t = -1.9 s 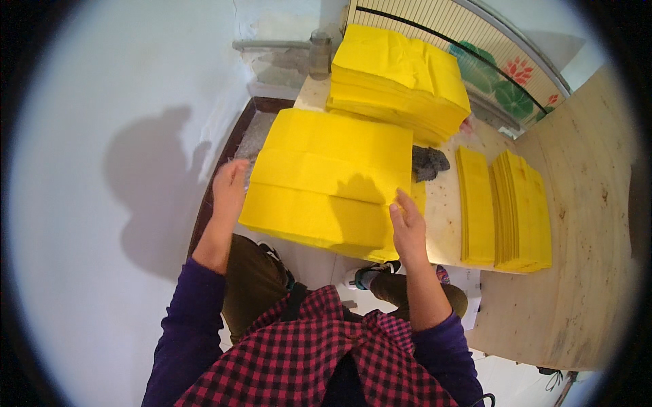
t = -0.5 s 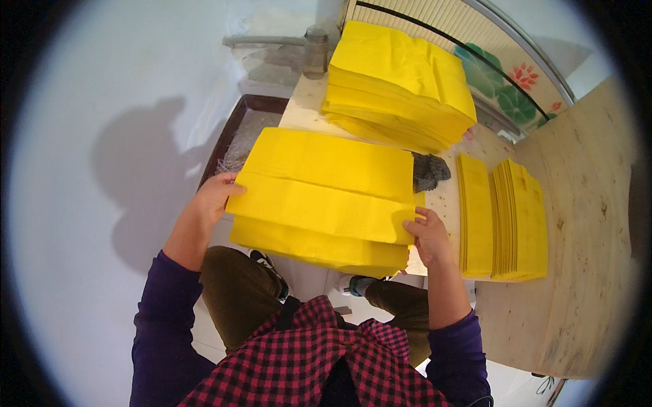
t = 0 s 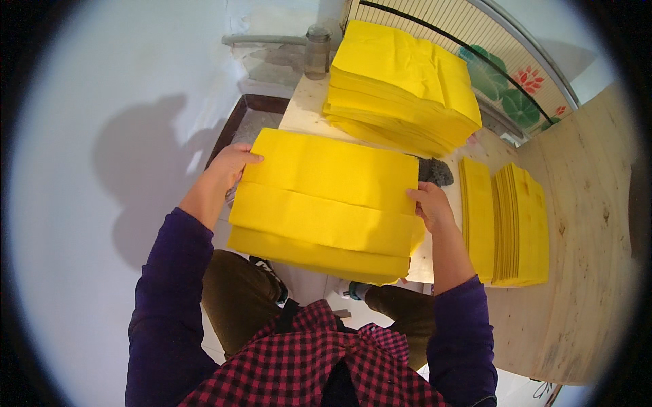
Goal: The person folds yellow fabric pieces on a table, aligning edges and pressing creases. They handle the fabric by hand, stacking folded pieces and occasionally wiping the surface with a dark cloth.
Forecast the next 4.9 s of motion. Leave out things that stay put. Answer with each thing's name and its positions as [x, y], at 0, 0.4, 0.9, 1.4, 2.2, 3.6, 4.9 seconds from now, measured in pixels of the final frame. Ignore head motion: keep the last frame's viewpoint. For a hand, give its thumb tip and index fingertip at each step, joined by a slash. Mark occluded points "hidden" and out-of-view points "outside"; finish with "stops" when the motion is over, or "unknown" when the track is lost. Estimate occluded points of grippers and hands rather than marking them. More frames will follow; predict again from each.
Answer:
left hand: [262, 158]/[264, 154] [256, 155]/[261, 149] [250, 174]/[253, 166] [251, 171]/[251, 165] [252, 182]/[253, 173] [271, 173]/[275, 156] [293, 194]/[295, 174]
right hand: [407, 189]/[407, 186] [409, 184]/[409, 180] [408, 201]/[408, 197] [408, 191]/[405, 185] [407, 189]/[404, 184] [403, 202]/[403, 195] [438, 193]/[429, 179]

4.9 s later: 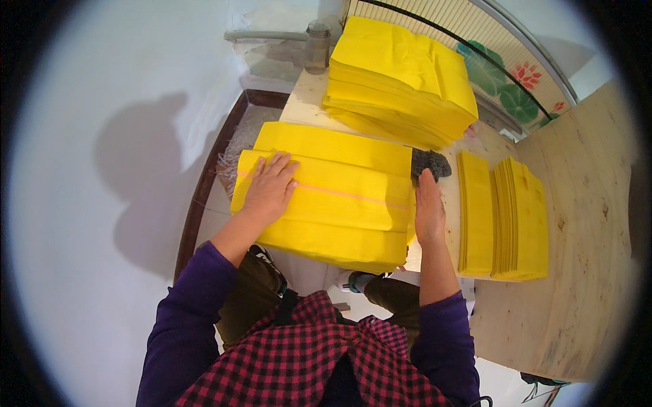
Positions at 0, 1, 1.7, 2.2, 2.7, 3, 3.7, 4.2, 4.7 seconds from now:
yellow fabric piece with pink stripe: [326, 191] [314, 187] [319, 189] [323, 191] [324, 193] [322, 193] [310, 191] [322, 194] [323, 192]
left hand: [293, 183]/[294, 164] [242, 149]/[246, 141] [256, 160]/[263, 152] [249, 171]/[259, 166] [247, 177]/[257, 171] [243, 181]/[255, 173] [329, 185]/[314, 156] [322, 186]/[306, 156] [315, 184]/[303, 155]
right hand: [436, 183]/[427, 171] [421, 179]/[412, 171] [413, 181]/[408, 173] [424, 181]/[425, 174] [396, 172]/[402, 157] [370, 185]/[380, 165] [371, 192]/[382, 169] [333, 210]/[351, 179] [430, 206]/[425, 191]

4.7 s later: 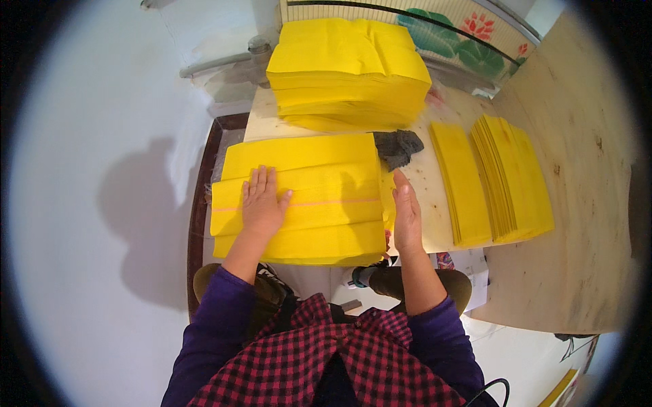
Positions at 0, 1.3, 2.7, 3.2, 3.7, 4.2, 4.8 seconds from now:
yellow fabric piece with pink stripe: [297, 198] [290, 203] [281, 204] [281, 204] [280, 204] [286, 204] [293, 201]
left hand: [287, 193]/[270, 168] [286, 191]/[272, 168] [222, 224]/[224, 228] [220, 224]/[222, 227] [221, 224]/[222, 227] [243, 195]/[229, 176] [276, 194]/[262, 172]
right hand: [399, 186]/[395, 172] [338, 182]/[341, 155] [342, 183]/[347, 158] [342, 183]/[348, 158] [342, 185]/[348, 160] [341, 188]/[347, 162] [303, 199]/[313, 166]

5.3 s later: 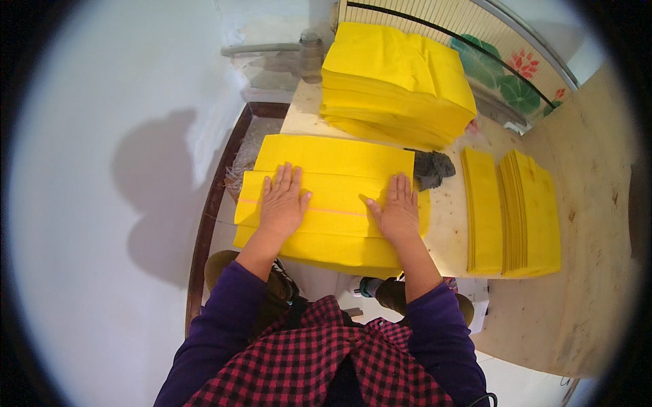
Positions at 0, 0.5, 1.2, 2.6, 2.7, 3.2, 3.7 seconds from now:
yellow fabric piece with pink stripe: [328, 205] [324, 203] [322, 199] [324, 201] [325, 202] [360, 233] [427, 251]
left hand: [308, 194]/[297, 169] [286, 186]/[263, 168] [347, 187]/[333, 165] [252, 237]/[249, 221] [269, 244]/[273, 232] [302, 231]/[334, 222] [402, 210]/[407, 199]
right hand: [367, 200]/[395, 175] [371, 199]/[400, 175] [332, 199]/[342, 172] [382, 190]/[386, 178] [383, 190]/[388, 179] [413, 234]/[412, 225] [460, 307]/[459, 303]

